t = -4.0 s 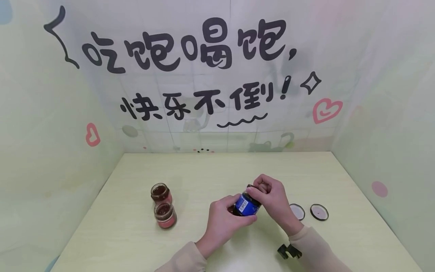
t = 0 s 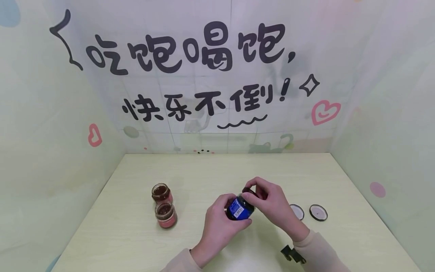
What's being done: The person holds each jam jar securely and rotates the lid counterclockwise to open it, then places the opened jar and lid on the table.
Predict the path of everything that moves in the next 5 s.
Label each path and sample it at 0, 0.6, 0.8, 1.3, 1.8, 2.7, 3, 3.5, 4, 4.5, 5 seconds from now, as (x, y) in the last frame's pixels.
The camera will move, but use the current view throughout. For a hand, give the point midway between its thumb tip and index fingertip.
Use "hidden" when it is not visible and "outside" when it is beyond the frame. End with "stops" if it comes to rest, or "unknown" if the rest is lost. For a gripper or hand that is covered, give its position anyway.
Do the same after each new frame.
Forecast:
jam jar with blue label: (240, 209) (240, 208) (240, 208) (239, 210) (238, 212) (238, 213) (238, 213) (237, 214) (237, 214) (237, 215) (238, 218)
black jar lid: (249, 195) (250, 195) (250, 196) (250, 198) (249, 199) (248, 200) (248, 200) (247, 201) (247, 201) (247, 202) (249, 206)
left hand: (239, 208) (239, 208) (238, 208) (237, 211) (236, 212) (236, 213) (236, 214) (236, 215) (236, 216) stops
right hand: (238, 192) (239, 190) (240, 189) (239, 194) (238, 196) (237, 198) (237, 199) (236, 200) (236, 200) (237, 199) (238, 203)

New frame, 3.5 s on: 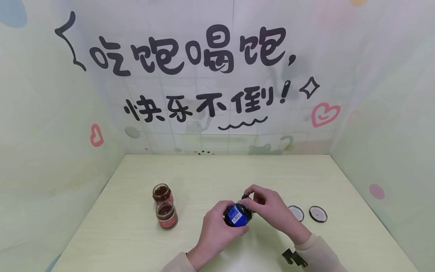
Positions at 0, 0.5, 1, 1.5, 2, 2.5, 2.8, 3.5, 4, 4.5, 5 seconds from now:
jam jar with blue label: (238, 215) (237, 215) (237, 216) (238, 218) (237, 220) (237, 222) (236, 223) (236, 223) (234, 224) (233, 223) (230, 220)
black jar lid: (248, 202) (248, 202) (247, 202) (250, 207) (248, 209) stops
left hand: (236, 215) (236, 216) (236, 217) (236, 219) (235, 222) (235, 223) (235, 225) (234, 226) (233, 226) (230, 226) (226, 223)
right hand: (237, 200) (237, 200) (238, 199) (239, 203) (236, 206) (236, 208) (236, 209) stops

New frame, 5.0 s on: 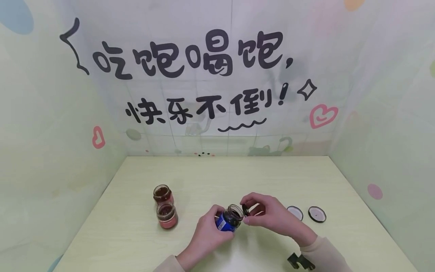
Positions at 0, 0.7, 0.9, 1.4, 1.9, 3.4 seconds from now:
jam jar with blue label: (229, 220) (219, 217) (216, 217) (206, 216) (196, 217) (190, 222)
black jar lid: (245, 211) (250, 214) (252, 217) (257, 222) (263, 225) (271, 227)
left hand: (225, 223) (215, 221) (212, 221) (202, 219) (194, 220) (188, 223)
right hand: (236, 211) (240, 216) (243, 218) (251, 222) (259, 226) (264, 227)

